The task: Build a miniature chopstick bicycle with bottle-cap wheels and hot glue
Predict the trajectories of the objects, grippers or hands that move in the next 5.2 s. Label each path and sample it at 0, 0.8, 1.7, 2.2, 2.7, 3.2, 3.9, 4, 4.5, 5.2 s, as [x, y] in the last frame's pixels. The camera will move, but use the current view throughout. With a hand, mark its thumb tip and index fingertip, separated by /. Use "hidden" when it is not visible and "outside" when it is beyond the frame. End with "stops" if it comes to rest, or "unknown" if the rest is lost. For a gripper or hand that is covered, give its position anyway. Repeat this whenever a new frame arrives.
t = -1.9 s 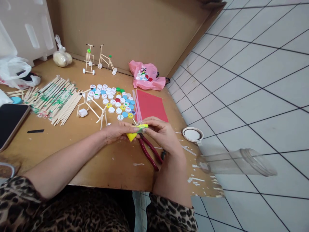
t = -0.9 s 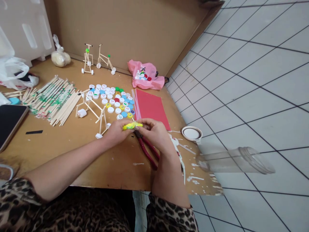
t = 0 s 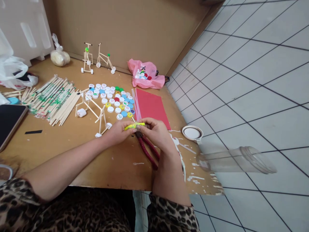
small plastic bag of yellow and green clay: [132, 126] [136, 124] [132, 125] [129, 131] [129, 135] [129, 129] [130, 130] [130, 130] [131, 133] [136, 134]
small lump of yellow clay: hidden [176, 117] [149, 127] [144, 129] [143, 133] [151, 125] [148, 126] [149, 127] [150, 127] [156, 128]
left hand: [138, 128]/[140, 131] [139, 122]/[140, 124] [136, 120]/[136, 123] [133, 118]/[135, 122] [137, 120]/[138, 125] [133, 115]/[134, 119] [137, 119]/[133, 123] [138, 120]/[133, 124] [140, 124]/[134, 125] [139, 122]/[134, 126]
right hand: [136, 125]/[136, 125] [181, 111]/[174, 121] [134, 125]/[131, 118] [130, 129]/[127, 122] [130, 133]/[126, 133] [135, 121]/[136, 121] [133, 122]/[137, 127] [132, 122]/[137, 128] [133, 124]/[138, 128] [139, 126]/[144, 129]

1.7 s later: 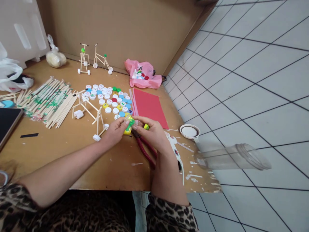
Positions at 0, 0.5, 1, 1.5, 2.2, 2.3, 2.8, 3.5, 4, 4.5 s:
small plastic bag of yellow and green clay: [129, 126] [127, 131] [127, 136] [126, 129] [127, 130] [127, 131] [129, 133] [134, 134] [134, 136] [139, 121]
small lump of yellow clay: [146, 127] [142, 129] [141, 133] [148, 125] [146, 126] [146, 127] [147, 127] [153, 128] [152, 128] [161, 120]
left hand: [133, 120]/[134, 124] [130, 118]/[132, 123] [134, 121]/[136, 125] [130, 116]/[132, 119] [134, 120]/[131, 123] [135, 120]/[130, 124] [137, 124]/[131, 125] [137, 122]/[132, 126] [139, 126]/[134, 129] [142, 136]/[136, 135]
right hand: [132, 126]/[129, 118] [127, 129]/[125, 123] [128, 134]/[124, 134] [132, 122]/[134, 121] [130, 122]/[134, 127] [129, 122]/[135, 128] [131, 124]/[136, 129] [136, 126]/[141, 130] [135, 130]/[142, 132] [145, 114]/[149, 120]

